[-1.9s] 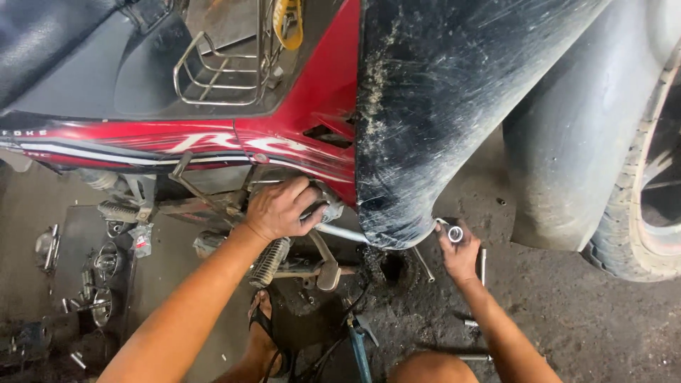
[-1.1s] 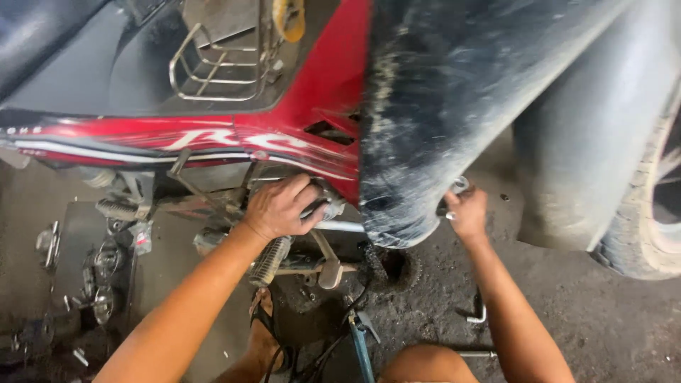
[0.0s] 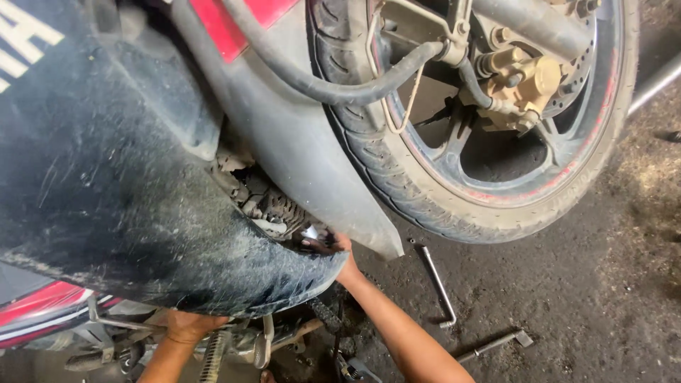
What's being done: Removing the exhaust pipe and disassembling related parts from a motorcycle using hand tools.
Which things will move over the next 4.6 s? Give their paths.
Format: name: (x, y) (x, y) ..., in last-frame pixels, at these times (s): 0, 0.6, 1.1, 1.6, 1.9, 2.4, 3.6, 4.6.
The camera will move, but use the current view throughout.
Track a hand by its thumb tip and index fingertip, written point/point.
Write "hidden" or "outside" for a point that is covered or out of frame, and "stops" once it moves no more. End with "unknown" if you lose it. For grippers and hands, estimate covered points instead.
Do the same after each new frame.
left hand: (228, 317)/(215, 280) (229, 308)/(224, 278) (235, 306)/(230, 275) (236, 308)/(228, 282) (238, 313)/(225, 282) (229, 303)/(225, 276) (281, 310)/(284, 291) (259, 285)/(285, 247)
right hand: (307, 243)/(315, 231) (305, 252)/(310, 237) (313, 232)/(312, 220) (322, 216)/(318, 215) (319, 213)/(307, 214) (322, 226)/(305, 226) (316, 218)/(308, 230) (307, 231)/(303, 221)

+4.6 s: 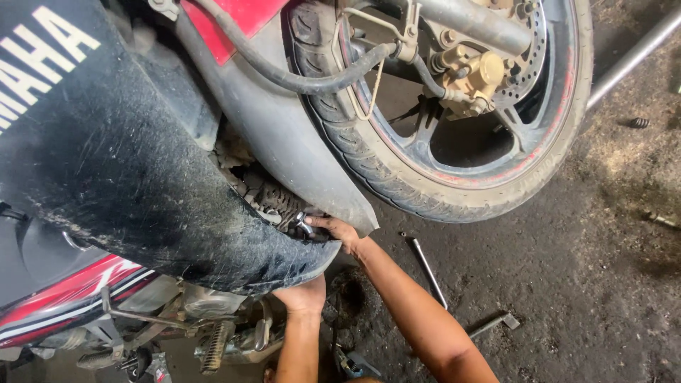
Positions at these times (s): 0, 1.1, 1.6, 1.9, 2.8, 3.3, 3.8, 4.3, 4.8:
right hand: (306, 219)/(304, 212) (321, 219)/(322, 215) (311, 219)/(302, 225) (312, 216)/(302, 225) (311, 214)/(300, 223) (313, 215)/(302, 221) (312, 216)/(303, 220) (310, 217)/(301, 220) (352, 217)/(347, 215)

